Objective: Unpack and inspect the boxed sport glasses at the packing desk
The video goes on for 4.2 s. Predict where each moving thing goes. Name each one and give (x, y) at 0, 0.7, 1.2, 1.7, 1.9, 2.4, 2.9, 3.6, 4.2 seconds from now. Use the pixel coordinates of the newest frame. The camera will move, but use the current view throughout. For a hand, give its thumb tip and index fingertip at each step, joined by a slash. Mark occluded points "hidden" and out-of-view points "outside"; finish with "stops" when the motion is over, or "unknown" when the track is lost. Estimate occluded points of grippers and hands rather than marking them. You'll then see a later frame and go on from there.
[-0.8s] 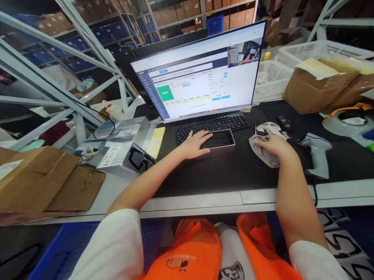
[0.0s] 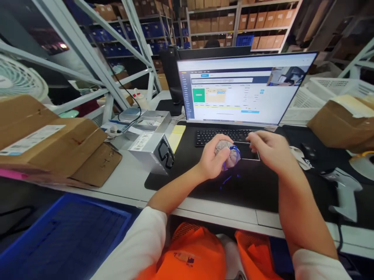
clear sport glasses with grey arms: hidden hidden hidden hidden hidden hidden hidden (282, 125) (261, 140)
grey drawstring pouch: (228, 154) (238, 155) (223, 170) (223, 157) (231, 143) (231, 148) (235, 140) (237, 144) (243, 147)
left hand: (229, 149)/(231, 143) (241, 157)/(237, 150) (229, 155)/(220, 158) (226, 147)/(216, 155) (227, 144)/(229, 142) (225, 152)/(236, 143) (227, 141)/(227, 131) (225, 145)/(226, 145) (236, 142)/(237, 145)
right hand: (244, 139)/(244, 146) (243, 150)/(239, 149) (233, 158)/(236, 161) (240, 153)/(241, 159) (244, 146)/(241, 149) (236, 143)/(236, 141) (252, 135)/(250, 138) (316, 120)/(314, 118) (292, 132)/(289, 125)

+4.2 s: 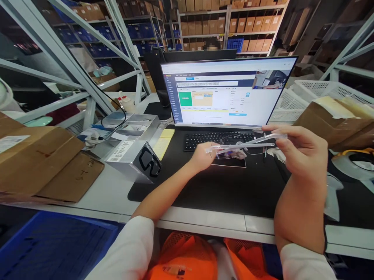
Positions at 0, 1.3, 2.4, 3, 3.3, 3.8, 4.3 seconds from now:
clear sport glasses with grey arms: (245, 146) (229, 155) (220, 156) (223, 152) (222, 150) (216, 156) (216, 162)
left hand: (222, 148)/(224, 150) (227, 170)/(219, 139) (213, 159)/(217, 142) (215, 155)/(216, 137) (209, 150)/(215, 137) (207, 152)/(211, 142) (212, 155)/(223, 146)
right hand: (273, 139)/(270, 133) (256, 137)/(243, 143) (240, 141)/(231, 146) (238, 140)/(235, 144) (243, 141)/(242, 138) (244, 154)/(243, 150) (246, 169)/(240, 159)

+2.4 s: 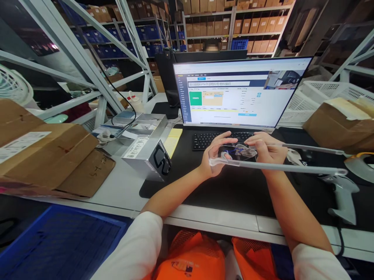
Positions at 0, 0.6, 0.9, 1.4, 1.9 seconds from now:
left hand: (230, 157)/(234, 141) (231, 153)/(231, 136) (226, 148)/(230, 136) (225, 150)/(228, 140) (230, 153)/(239, 144)
right hand: (257, 140)/(247, 145) (252, 139)/(249, 143) (258, 140)/(256, 137) (263, 153)/(264, 148) (266, 167)/(265, 156)

